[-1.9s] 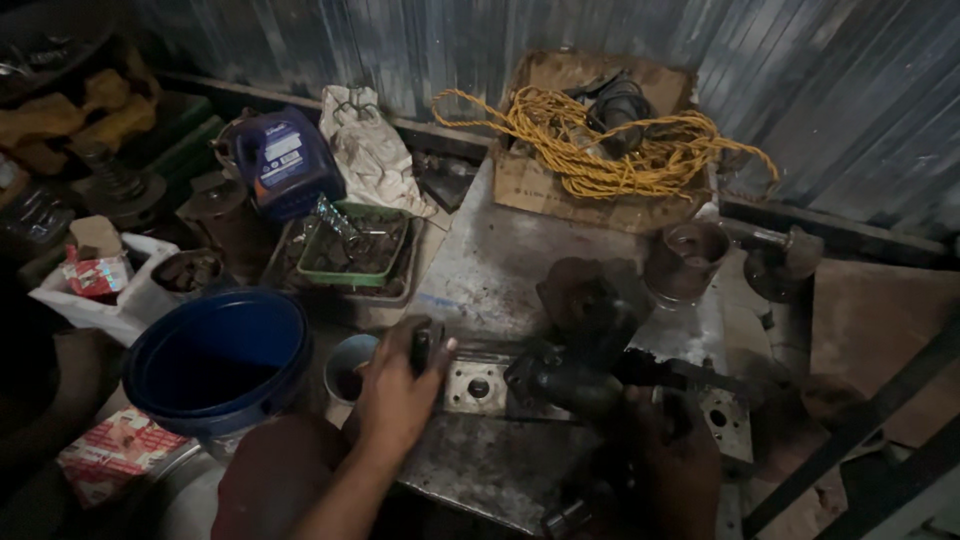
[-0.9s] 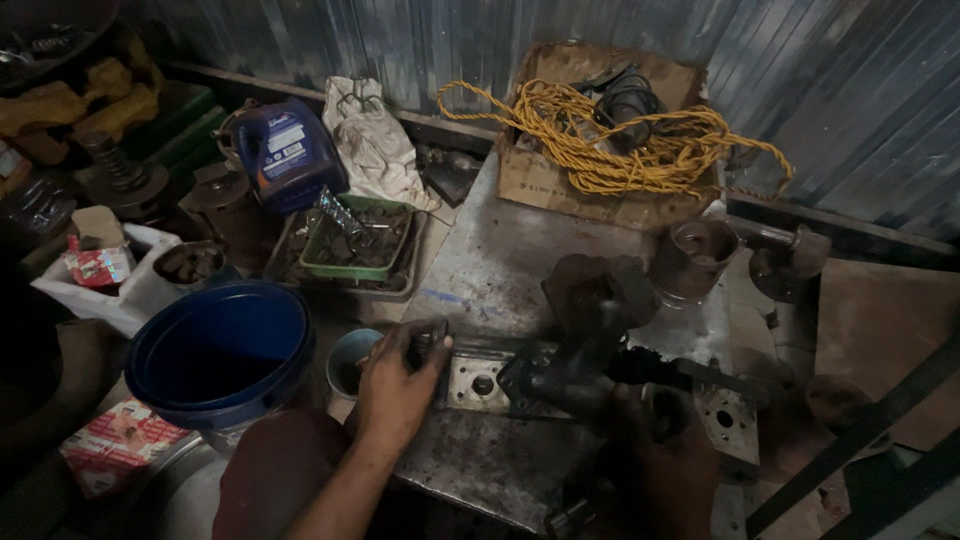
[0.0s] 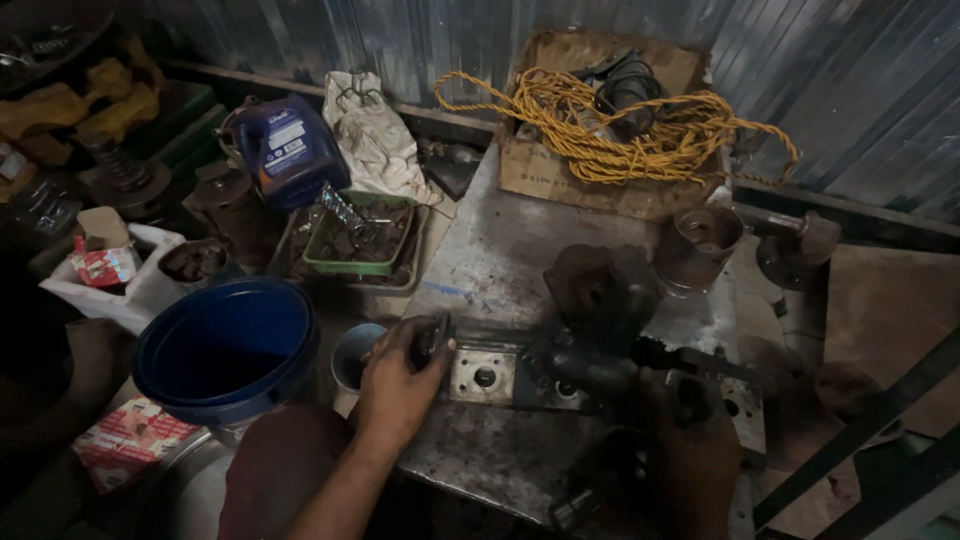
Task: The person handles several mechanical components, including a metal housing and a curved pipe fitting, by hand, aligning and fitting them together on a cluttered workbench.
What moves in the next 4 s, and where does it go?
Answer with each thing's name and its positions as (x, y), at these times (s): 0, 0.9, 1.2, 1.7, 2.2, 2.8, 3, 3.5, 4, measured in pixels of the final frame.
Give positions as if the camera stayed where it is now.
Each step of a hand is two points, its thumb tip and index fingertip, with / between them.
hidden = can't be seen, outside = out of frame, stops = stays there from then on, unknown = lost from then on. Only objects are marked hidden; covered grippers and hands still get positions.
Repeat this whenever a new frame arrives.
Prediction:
curved metal pipe fitting: (612, 375) (570, 371) (544, 390) (539, 386) (543, 386) (537, 385) (562, 387) (529, 394) (523, 428)
left hand: (449, 344)/(430, 320) (482, 420)/(473, 318) (521, 432)/(467, 305) (485, 392)/(478, 369) (496, 398)/(487, 378) (523, 427)/(520, 406) (555, 439)/(544, 406) (558, 416)/(553, 411) (512, 437)/(519, 425)
right hand: (647, 371)/(665, 388) (610, 382)/(650, 374) (570, 393)/(597, 341) (620, 391)/(643, 336) (545, 429)/(593, 360) (574, 405)/(620, 366) (569, 400)/(592, 365) (589, 467)/(595, 383) (577, 455)/(569, 390)

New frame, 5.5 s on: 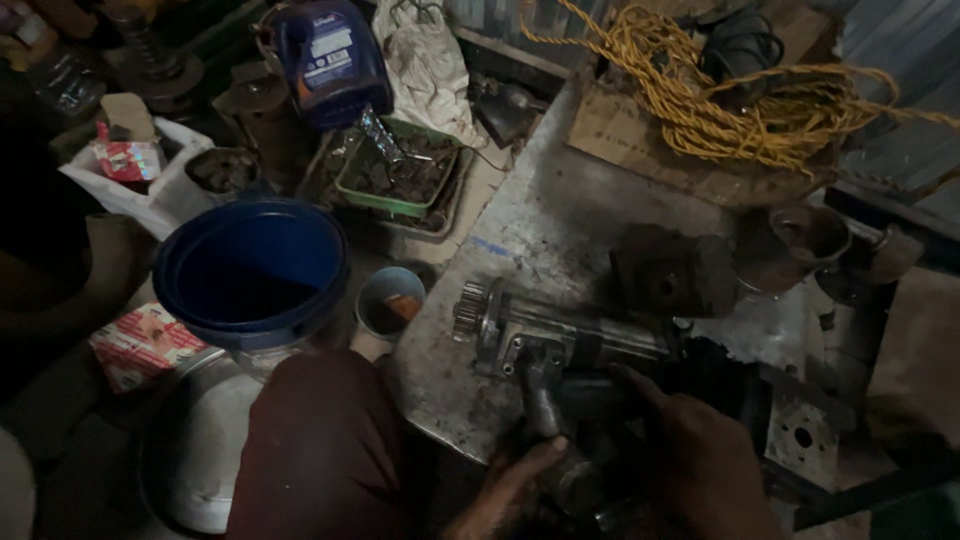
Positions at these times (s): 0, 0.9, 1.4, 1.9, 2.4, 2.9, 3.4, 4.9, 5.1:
left hand: (561, 436)/(565, 426) (560, 434)/(560, 419) (561, 432)/(568, 411) (571, 428)/(572, 417) (573, 430)/(568, 411) (565, 476)/(579, 429) (564, 432)/(567, 415) (575, 437)/(586, 437) (572, 433)/(589, 436)
right hand: (639, 439)/(623, 359) (650, 425)/(648, 363) (642, 413)/(647, 360) (638, 425)/(639, 348) (639, 416)/(646, 354) (652, 418)/(662, 350) (640, 412)/(668, 371) (632, 409)/(650, 391) (630, 405)/(647, 383)

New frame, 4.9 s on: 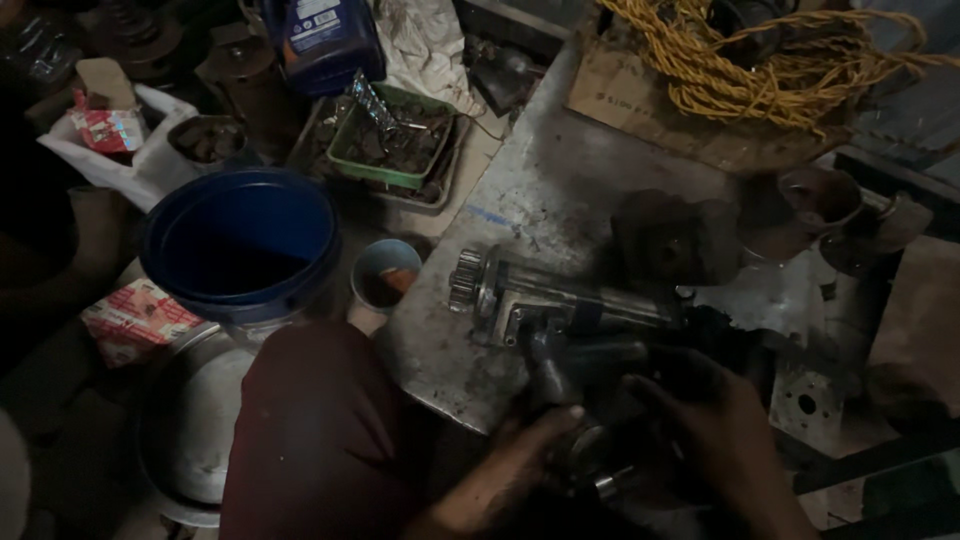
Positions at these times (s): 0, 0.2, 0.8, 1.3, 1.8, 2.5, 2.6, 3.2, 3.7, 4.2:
curved metal pipe fitting: (585, 378) (582, 376) (582, 379) (583, 381) (584, 401) (585, 398) (582, 408) (608, 420) (627, 417) (729, 380)
left hand: (574, 409)/(585, 409) (571, 405)/(587, 408) (567, 407)/(573, 391) (570, 416)/(571, 402) (555, 499)/(561, 454) (571, 464)/(562, 415) (582, 474)/(551, 413) (575, 465)/(535, 388) (573, 481)/(595, 447) (481, 355)/(528, 249)
right hand: (630, 380)/(649, 361) (629, 375)/(646, 353) (631, 382)/(667, 354) (635, 385)/(652, 361) (651, 412)/(670, 371) (633, 426)/(653, 378) (632, 420)/(652, 376) (626, 418)/(641, 404) (622, 400)/(646, 394) (708, 387)/(722, 387)

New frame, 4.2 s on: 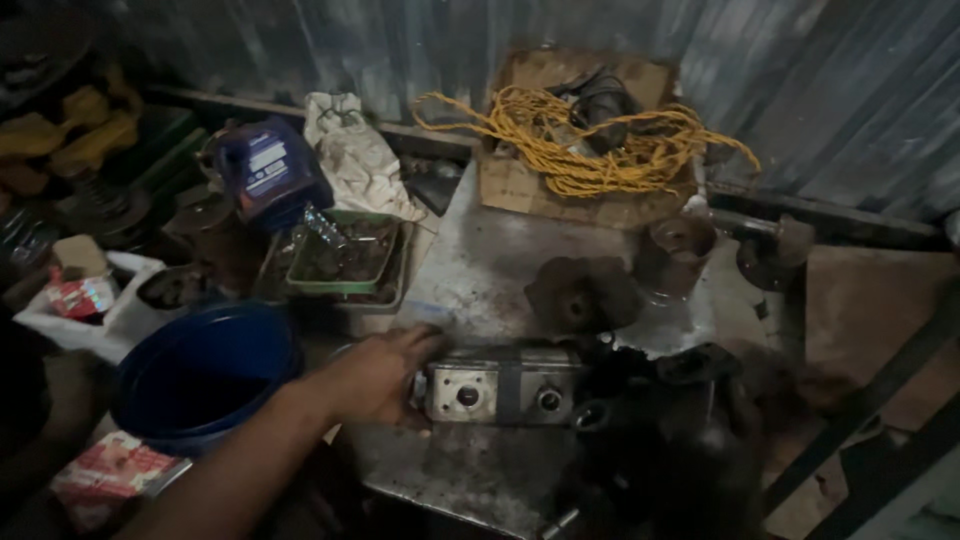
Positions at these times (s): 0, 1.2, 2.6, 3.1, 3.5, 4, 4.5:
curved metal pipe fitting: (667, 420) (673, 417) (725, 413) (701, 411) (659, 412) (558, 431) (455, 418)
metal pump housing with gear: (492, 386) (503, 393) (510, 394) (469, 434) (489, 440) (482, 387) (482, 387)
left hand: (423, 434)/(451, 337) (457, 433)/(424, 382) (472, 439)/(423, 391) (459, 533)/(397, 479) (478, 524)/(439, 483) (543, 501)/(570, 459) (438, 395)/(413, 357)
right hand: (648, 430)/(667, 428) (677, 427)/(689, 422) (703, 395)/(703, 386) (649, 395)/(645, 384) (637, 375)/(626, 365) (576, 403)/(566, 362) (526, 426)/(525, 443)

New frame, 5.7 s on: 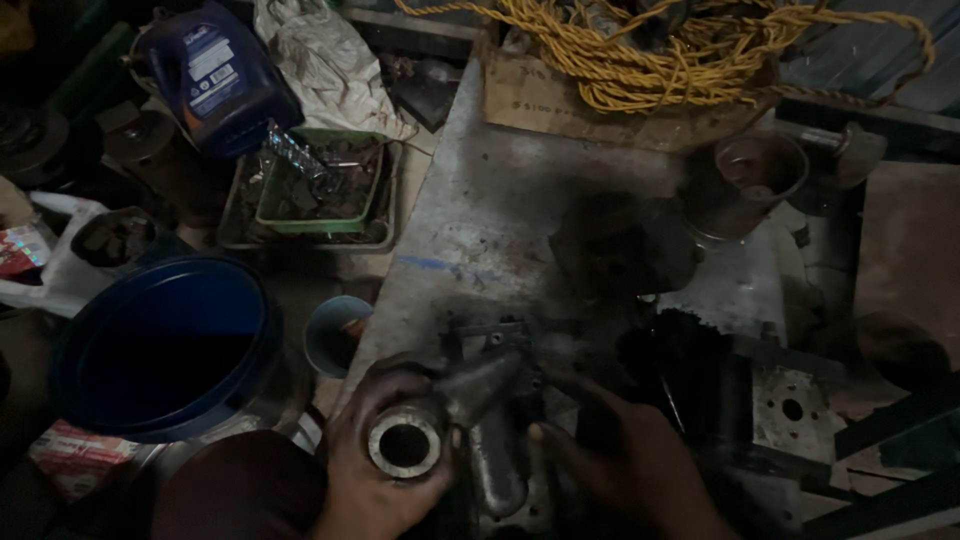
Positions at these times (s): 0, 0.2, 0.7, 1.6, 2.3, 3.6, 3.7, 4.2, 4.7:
curved metal pipe fitting: (473, 413) (473, 411) (441, 415) (507, 453) (535, 421) stops
left hand: (456, 438)/(422, 378) (453, 439)/(422, 380) (395, 418)/(388, 343) (522, 405)/(546, 350) (485, 322)/(497, 320) (503, 326)/(505, 324) stops
right hand: (544, 437)/(556, 378) (541, 435)/(561, 379) (558, 445)/(564, 375) (541, 439)/(534, 370) (563, 391)/(604, 367) (575, 395)/(618, 363) (574, 391)/(620, 373) stops

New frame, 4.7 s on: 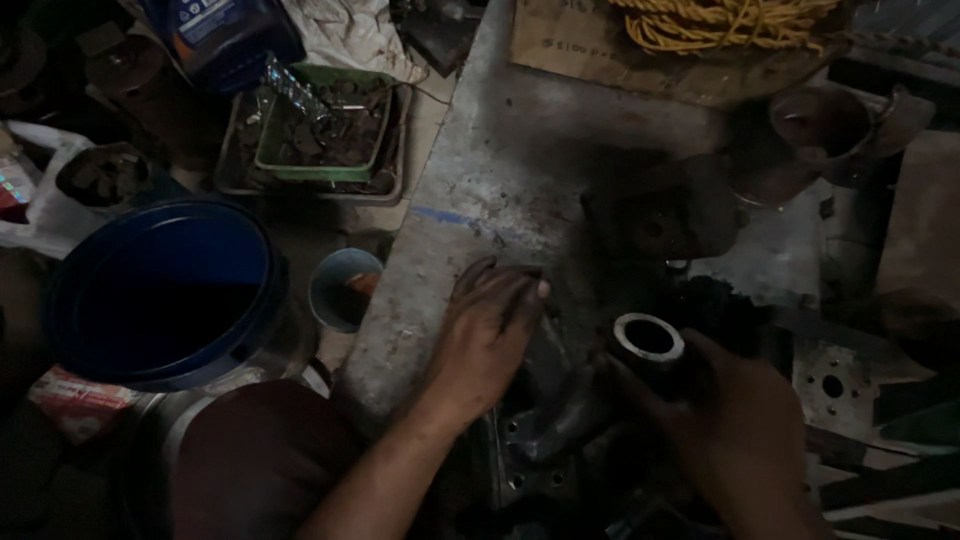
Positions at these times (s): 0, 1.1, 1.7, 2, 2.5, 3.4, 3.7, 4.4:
curved metal pipe fitting: (570, 393) (567, 391) (565, 386) (568, 381) (573, 383) (568, 386) (576, 380) (590, 369)
right hand: (606, 362)/(660, 338) (610, 365)/(662, 335) (604, 360)/(666, 323) (609, 356)/(665, 317) (605, 353)/(657, 319) (604, 358)/(649, 333) (618, 354)/(663, 328) (651, 331)/(667, 299)

